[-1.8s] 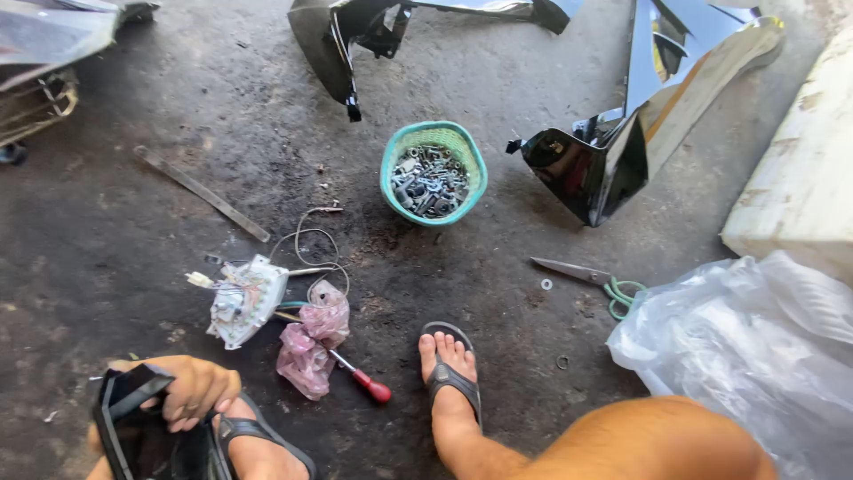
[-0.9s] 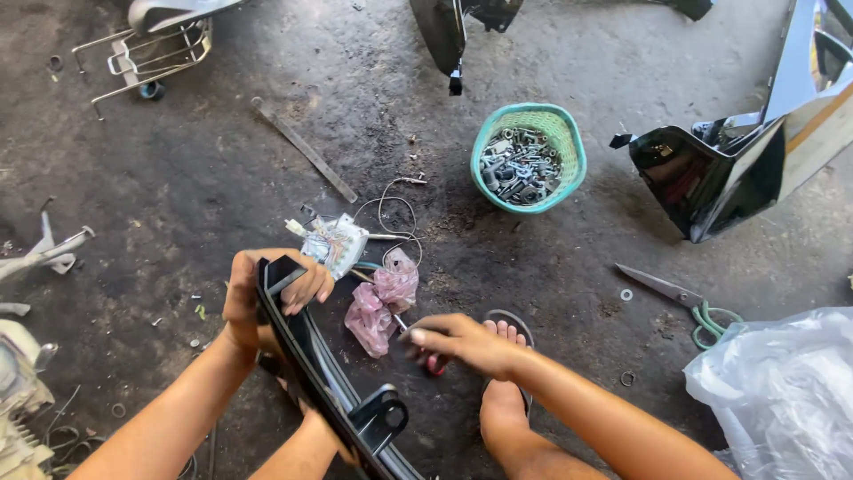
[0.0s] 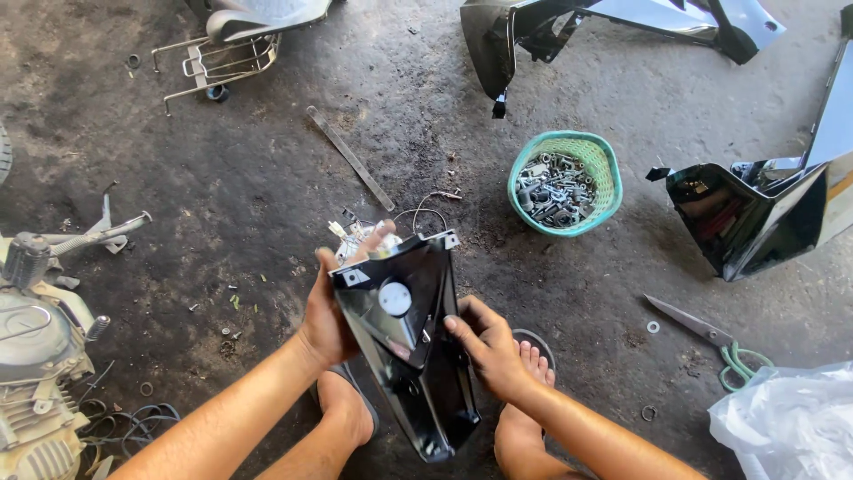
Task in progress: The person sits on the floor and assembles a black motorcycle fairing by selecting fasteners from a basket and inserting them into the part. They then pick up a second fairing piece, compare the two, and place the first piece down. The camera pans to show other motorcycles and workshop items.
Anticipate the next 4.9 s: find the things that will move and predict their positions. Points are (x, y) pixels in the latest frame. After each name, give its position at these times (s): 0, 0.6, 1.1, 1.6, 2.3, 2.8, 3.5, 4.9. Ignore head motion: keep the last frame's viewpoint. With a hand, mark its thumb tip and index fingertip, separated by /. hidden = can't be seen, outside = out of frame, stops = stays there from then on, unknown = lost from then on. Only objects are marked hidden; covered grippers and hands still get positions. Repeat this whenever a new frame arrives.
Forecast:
glossy black tapered fairing panel: (408, 340) (384, 333) (388, 336) (400, 349) (410, 353) (410, 355) (411, 359) (417, 360)
teal basket of fasteners: (565, 184) (560, 184) (527, 261) stops
small metal clip nut: hidden hidden hidden hidden hidden hidden (522, 297) (502, 319)
left hand: (331, 256)/(395, 246) (359, 322)/(374, 309) (360, 327)/(370, 314) (377, 337)/(388, 329) (387, 339)/(408, 329) (387, 339)/(408, 330) (391, 343)/(413, 332) (396, 343)/(416, 333)
right hand: (442, 326)/(445, 330) (515, 254)/(525, 233) (517, 309)/(525, 301) (548, 260)/(547, 260) (545, 260)/(544, 256) (544, 260)/(543, 255) (536, 296)/(529, 287) (520, 325)/(493, 305)

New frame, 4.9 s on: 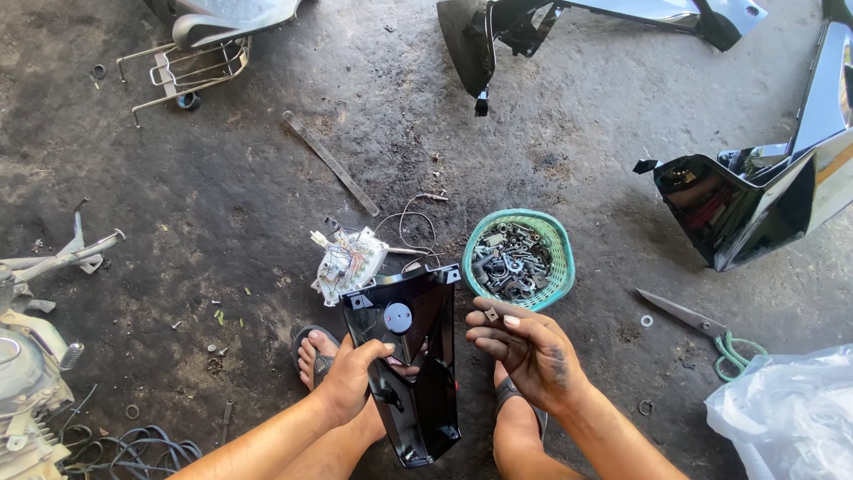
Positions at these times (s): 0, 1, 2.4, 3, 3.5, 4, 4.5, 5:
glossy black tapered fairing panel: (409, 360) (405, 364) (399, 363) (401, 364) (398, 360) (388, 351) (392, 353) (395, 357)
teal basket of fasteners: (518, 260) (518, 260) (508, 288) stops
small metal clip nut: (492, 315) (511, 311) hidden hidden hidden hidden hidden hidden
left hand: (387, 344)/(407, 333) (383, 349)/(406, 341) (377, 352)/(402, 345) (384, 353)/(410, 347) (378, 348)/(416, 349) (402, 345)/(433, 354) (398, 348)/(439, 364) (380, 343)/(424, 347)
right hand: (509, 320)/(482, 301) (520, 307)/(514, 306) (491, 333)/(494, 330) (502, 292)/(501, 285) (494, 311)/(479, 298) (496, 294)/(488, 285) (482, 300)/(478, 297) (470, 315)/(473, 306)

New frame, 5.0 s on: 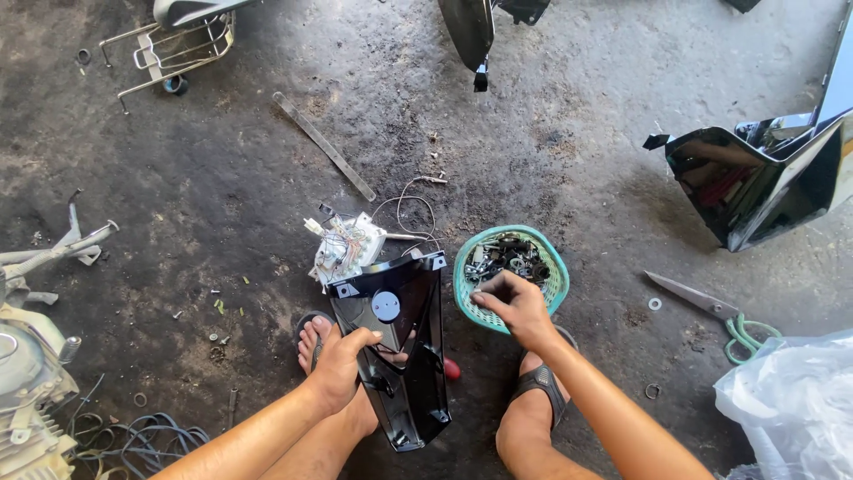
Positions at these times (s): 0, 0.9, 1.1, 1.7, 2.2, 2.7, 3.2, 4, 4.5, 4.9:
glossy black tapered fairing panel: (399, 347) (411, 350) (411, 341) (417, 343) (440, 337) (482, 293) (490, 333) (482, 352) (478, 360) (476, 345)
small metal clip nut: (473, 293) (478, 313) (489, 303) (493, 303) (490, 302) (448, 336) (452, 326) (447, 340) (443, 345) (458, 333)
left hand: (383, 332)/(428, 336) (389, 342)/(412, 332) (393, 345)/(410, 314) (401, 353)/(401, 299) (429, 373)/(412, 299) (470, 383)/(458, 311) (438, 356)/(445, 338) (439, 362)/(447, 328) (439, 363)/(449, 334) (423, 357)/(435, 319)
right hand: (476, 302)/(479, 292) (486, 313)/(493, 305) (495, 308)/(495, 289) (507, 303)/(495, 298) (502, 297)/(494, 293) (465, 330)/(460, 327) (467, 322)/(460, 323) (459, 344)/(459, 333) (457, 345)/(452, 334) (469, 333)/(460, 328)

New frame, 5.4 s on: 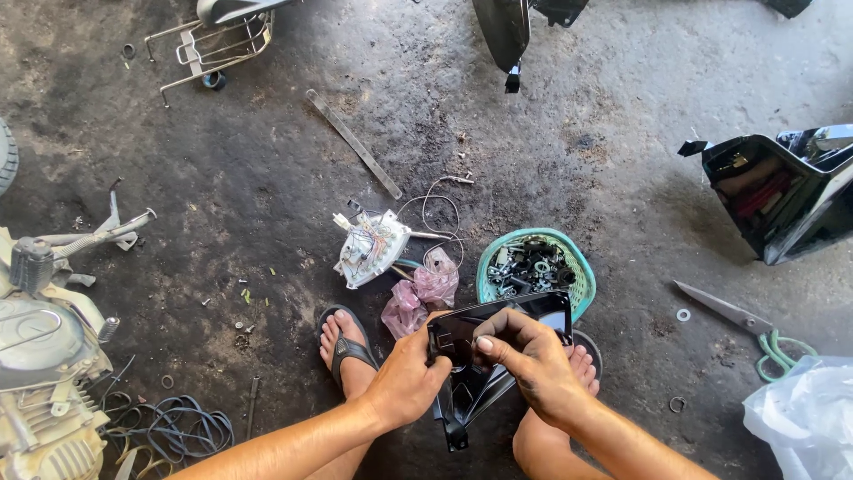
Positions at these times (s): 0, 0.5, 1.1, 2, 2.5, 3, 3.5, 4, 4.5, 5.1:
glossy black tapered fairing panel: (496, 349) (497, 345) (495, 361) (491, 363) (488, 367) (488, 371) (488, 374) (469, 367) (480, 366) (485, 372)
small metal clip nut: (475, 343) (470, 337) (469, 339) (466, 338) (461, 341) (461, 341) (462, 340) (469, 340) (463, 353) (462, 364)
left hand: (445, 357)/(460, 325) (444, 352)/(458, 326) (446, 354)/(462, 327) (449, 355)/(459, 330) (452, 355)/(459, 334) (453, 360)/(460, 337) (452, 356)/(454, 339) (468, 341)/(467, 305) (463, 352)/(463, 319) (463, 358)/(470, 327)
right hand: (485, 339)/(480, 341) (478, 339)/(474, 338) (485, 339)/(479, 323) (478, 340)/(475, 331) (478, 340)/(472, 330) (479, 341)/(467, 342) (477, 338)/(470, 342) (485, 339)/(480, 332) (474, 356)/(468, 348) (467, 372)/(475, 369)

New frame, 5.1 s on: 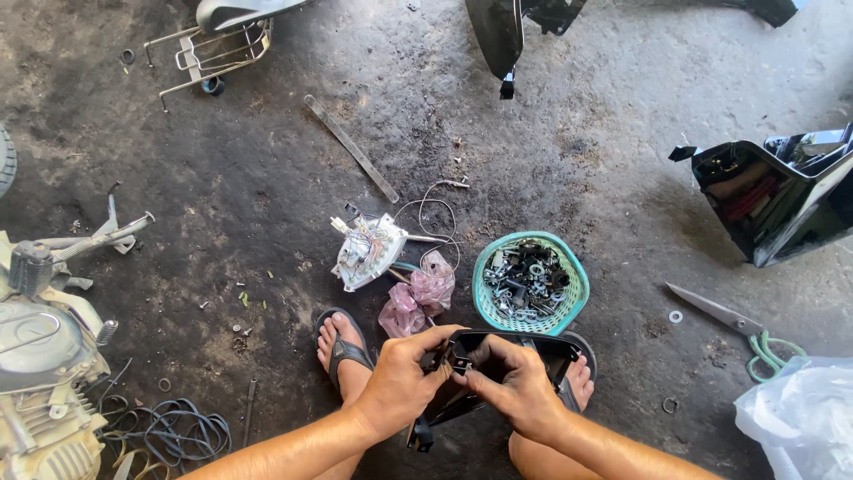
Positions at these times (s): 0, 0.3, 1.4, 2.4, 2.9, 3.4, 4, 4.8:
glossy black tapered fairing panel: (482, 373) (486, 373) (474, 364) (464, 376) (463, 380) (438, 375) (436, 379) (444, 366)
small metal clip nut: (460, 365) (459, 368) (464, 338) (458, 342) (457, 341) (426, 328) (431, 336) (424, 323)
left hand: (461, 359)/(468, 328) (461, 363)/(468, 332) (465, 353)/(461, 308) (448, 345)/(461, 308) (446, 347)/(463, 308) (419, 337)/(417, 319) (421, 344)/(423, 330) (418, 332)/(417, 320)
right hand: (465, 373)/(473, 371) (468, 376)/(475, 370) (476, 332)/(469, 338) (473, 340)/(467, 345) (474, 339)/(463, 343) (569, 275)/(566, 272) (511, 303)/(511, 303) (512, 315)/(508, 311)

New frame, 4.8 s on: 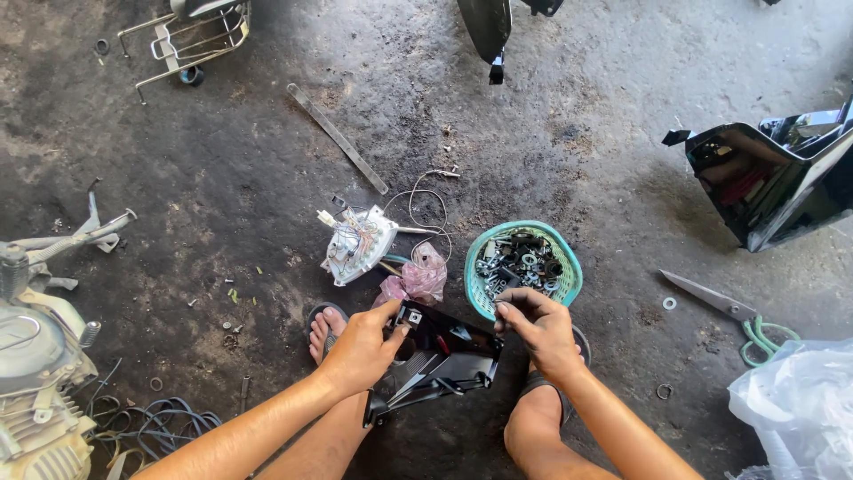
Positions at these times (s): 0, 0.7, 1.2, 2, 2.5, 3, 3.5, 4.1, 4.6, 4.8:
glossy black tapered fairing panel: (435, 360) (465, 292) (463, 283) (458, 282) (475, 329) (478, 341) (482, 340) (457, 304) (459, 274) (460, 277)
small metal clip nut: (413, 317) (402, 279) (396, 260) (391, 260) (443, 312) (452, 350) (438, 348) (407, 286) (389, 253) (390, 254)
small metal clip nut: (498, 305) (454, 348) (434, 368) (437, 358) hidden hidden hidden (449, 335) (428, 359) hidden
left hand: (408, 327)/(406, 315) (417, 290)/(416, 278) (411, 271)/(420, 269) (406, 271)/(416, 274) (450, 324)/(450, 304) (452, 342)/(456, 310) (447, 339)/(450, 313) (424, 296)/(428, 290) (401, 258)/(410, 270) (400, 258)/(410, 270)
right hand: (502, 306)/(499, 303) (463, 344)/(461, 343) (447, 364)/(438, 364) (442, 360)/(440, 364) (468, 317)/(458, 315) (455, 353)/(459, 345) (452, 350)/(460, 347) (463, 328)/(451, 328) (442, 354)/(434, 356) unknown

